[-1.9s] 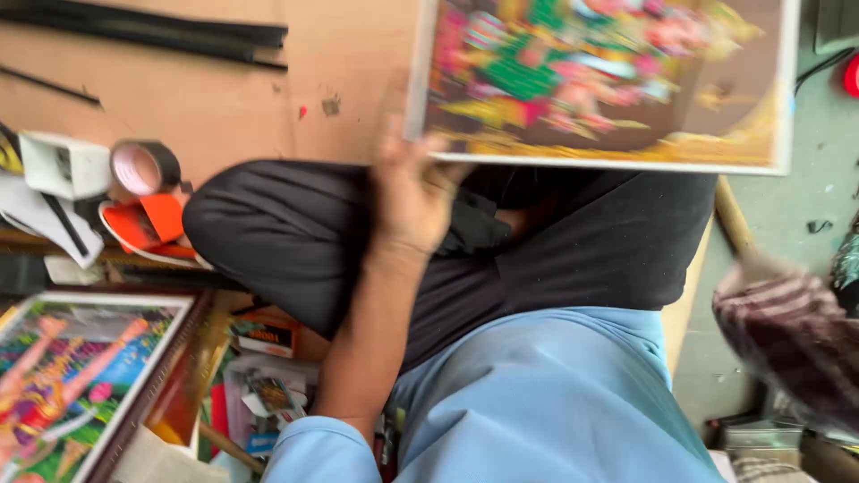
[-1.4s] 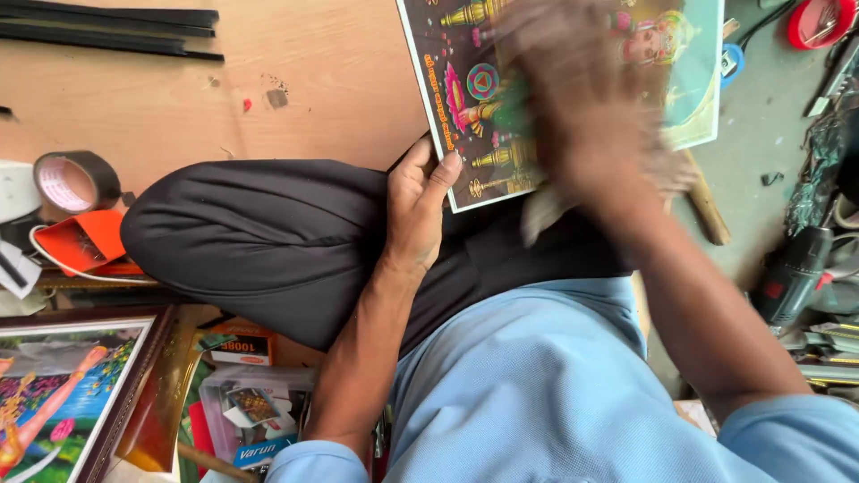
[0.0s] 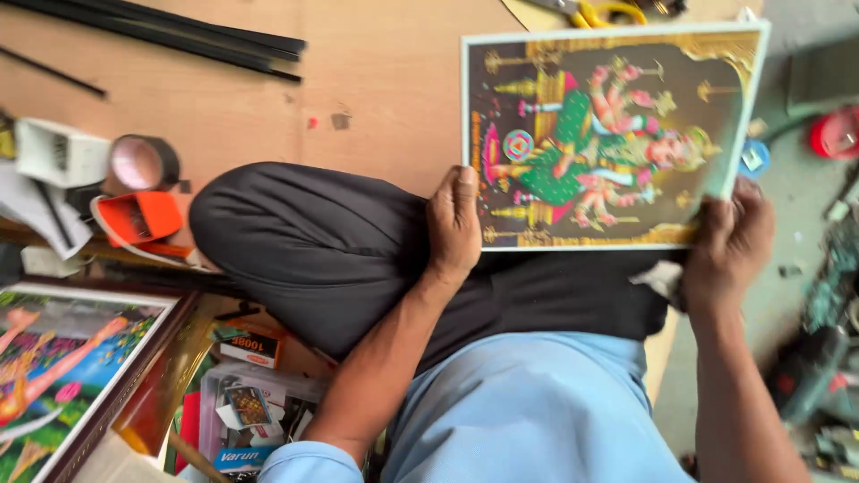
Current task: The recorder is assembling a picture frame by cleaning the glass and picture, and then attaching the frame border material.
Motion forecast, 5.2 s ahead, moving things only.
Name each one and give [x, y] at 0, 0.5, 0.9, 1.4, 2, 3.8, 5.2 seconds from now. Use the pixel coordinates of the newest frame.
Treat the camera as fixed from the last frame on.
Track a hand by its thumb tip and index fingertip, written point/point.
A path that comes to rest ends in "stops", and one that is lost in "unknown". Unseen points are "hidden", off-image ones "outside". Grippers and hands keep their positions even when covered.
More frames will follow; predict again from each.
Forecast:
deity picture board: [607, 138] [600, 144] [591, 151] [601, 161] [576, 99] [626, 205] [563, 213]
checkered cloth: [671, 275] [620, 215] [552, 136] [709, 229] [612, 190] hidden [669, 181]
left hand: [463, 170]/[477, 189] [536, 151]/[487, 41] [443, 151]/[444, 120] [481, 151]/[468, 128] [443, 66]/[443, 8] [443, 147]/[482, 71] [443, 146]/[452, 121]
right hand: [721, 196]/[723, 192] [595, 411]/[616, 368] [469, 202]/[462, 142] [761, 125]/[748, 141] [607, 208]/[612, 182] unknown

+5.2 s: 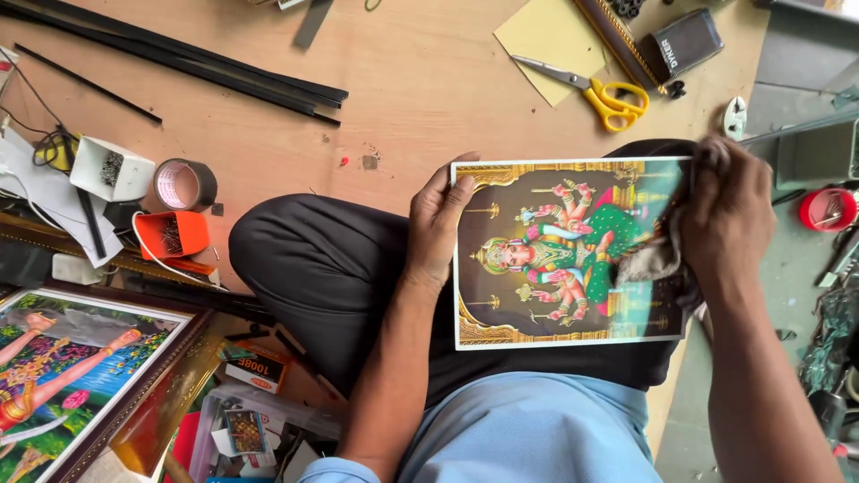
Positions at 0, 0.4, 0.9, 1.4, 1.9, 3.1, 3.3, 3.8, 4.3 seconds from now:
deity picture board: [570, 252] [537, 201] [484, 107] [485, 136] [493, 148] [436, 160] [450, 155] [456, 159] [479, 162]
checkered cloth: [671, 235] [706, 316] [721, 324] stops
black frame border strip: [801, 126] [801, 126] outside [824, 113] hidden [373, 177] [366, 169] [391, 158] [438, 167]
left hand: [467, 179]/[477, 158] [385, 156]/[399, 138] [340, 123]/[356, 114] [355, 115]/[374, 126] [348, 115]/[371, 124] [317, 140]/[355, 98] [301, 162]/[341, 89] [297, 157]/[343, 81] [321, 125]/[315, 81]
right hand: [709, 171]/[715, 147] [709, 257]/[730, 246] [704, 175]/[704, 155] [770, 99]/[746, 73] [665, 140]/[666, 102] [450, 154]/[444, 139] [374, 146]/[377, 131] [353, 147]/[354, 132] [364, 148]/[348, 121]

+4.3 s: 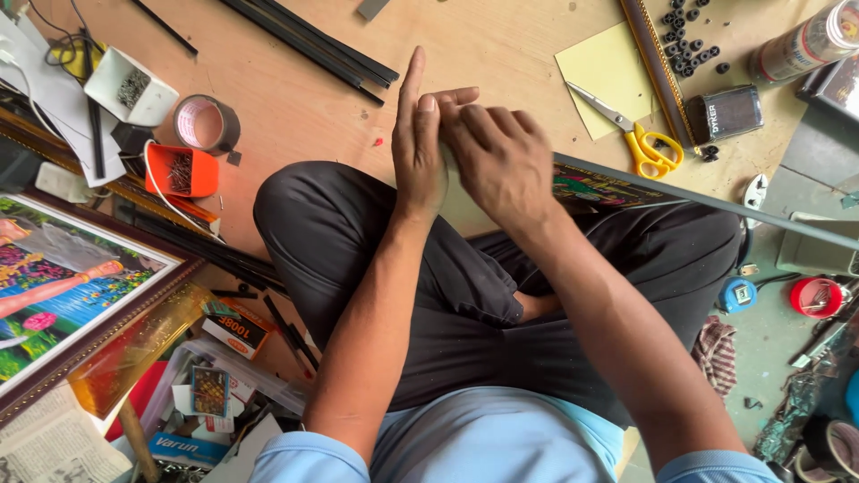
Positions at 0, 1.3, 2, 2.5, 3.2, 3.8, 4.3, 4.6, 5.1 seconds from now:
deity picture board: [570, 181] [502, 161] [509, 157] [536, 150] [533, 140] [515, 136] stops
black frame border strip: [651, 184] [560, 157] [645, 169] [727, 167] [713, 151] [693, 151] [683, 156] [682, 144] [686, 143]
yellow-handled scissors: [634, 133] [634, 133] [634, 133] [634, 133] [634, 133] [635, 123] [650, 121] [816, 149] [739, 287]
left hand: [422, 98]/[423, 50] [392, 100]/[379, 93] [656, 166]/[681, 134] [688, 173]/[705, 159] [682, 150]/[700, 139] [668, 154]/[669, 141] [667, 158]/[665, 145] [678, 156]/[679, 135] [682, 148]/[675, 137]
right hand: [455, 134]/[450, 102] [641, 185]/[645, 177] [654, 172]/[662, 167] [772, 225]/[804, 206] [788, 261]/[785, 255] [676, 162]/[677, 146] [672, 158]/[677, 146] [818, 160]/[813, 155] [713, 313]/[717, 299]

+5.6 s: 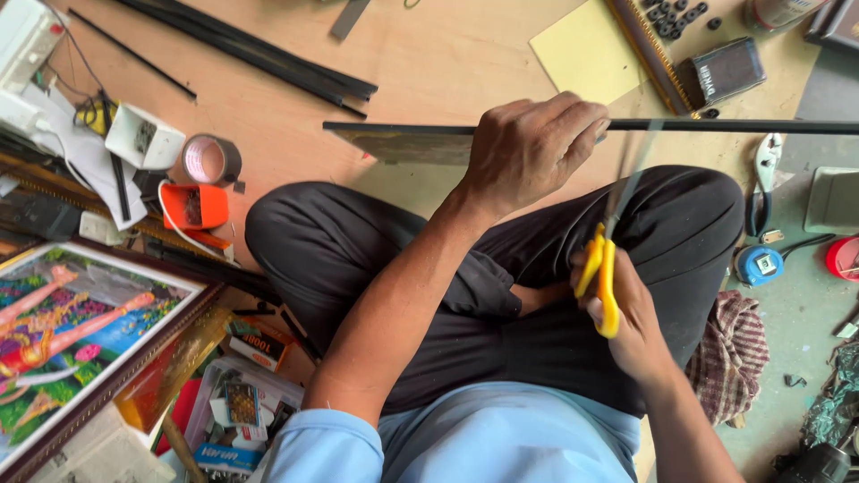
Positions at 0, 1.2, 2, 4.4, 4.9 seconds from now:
deity picture board: [443, 145] [438, 147] [427, 139] [497, 139] [488, 142]
black frame border strip: [597, 125] [450, 130] [432, 122] [490, 120] [480, 119]
yellow-handled scissors: [607, 241] [608, 103] hidden [576, 86] [576, 86]
left hand: [602, 126]/[599, 116] [562, 114]/[603, 88] [568, 118]/[567, 83] [488, 124]/[480, 117] [481, 123]/[474, 111]
right hand: [591, 299]/[582, 254] [611, 130]/[627, 119] [563, 133]/[577, 145] unknown

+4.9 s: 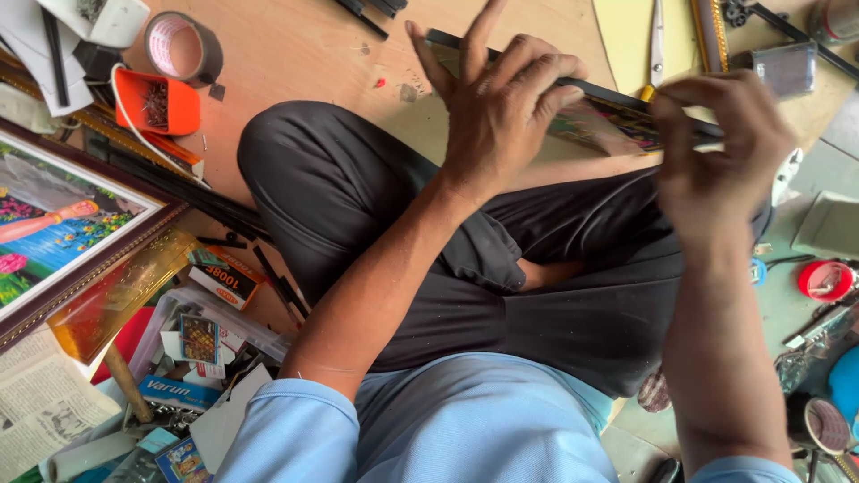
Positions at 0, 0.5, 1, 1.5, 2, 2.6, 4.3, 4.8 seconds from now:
deity picture board: [584, 118] [558, 111] [549, 105] [558, 101] [587, 116] [607, 119] hidden [624, 126]
black frame border strip: [584, 87] [560, 82] [558, 86] [563, 84] [595, 95] [610, 95] hidden [643, 108]
wooden-handled hammer: hidden hidden hidden hidden hidden hidden [699, 198] [708, 145]
left hand: [583, 92]/[578, 75] [567, 87]/[573, 74] [573, 94]/[572, 79] [577, 90]/[575, 77] [592, 96]/[590, 88] [603, 100]/[599, 90] unknown
right hand: [674, 108]/[673, 108] [594, 88]/[598, 88] [586, 91]/[580, 78] [582, 104]/[582, 69] [804, 237]/[792, 240] [701, 314]/[727, 304] [698, 183]/[716, 145] [699, 169]/[714, 130]

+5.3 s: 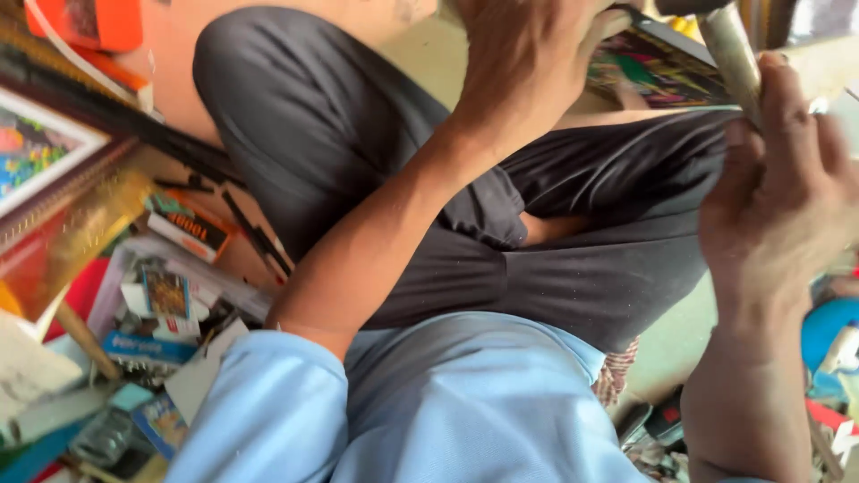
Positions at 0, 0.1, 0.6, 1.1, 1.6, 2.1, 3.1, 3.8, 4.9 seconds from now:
deity picture board: [658, 73] [655, 75] [677, 82] outside outside outside outside outside outside
black frame border strip: [686, 47] [683, 48] [643, 46] hidden hidden hidden [752, 17] hidden hidden
black frame border strip: hidden hidden hidden hidden outside outside [827, 20] outside outside
wooden-handled hammer: [732, 54] [851, 97] [750, 282] [711, 314] [711, 314] [711, 314] [711, 314] hidden hidden
right hand: [771, 136]/[790, 88] [825, 149]/[845, 107] [735, 282]/[753, 280] outside outside outside [837, 23]/outside outside outside

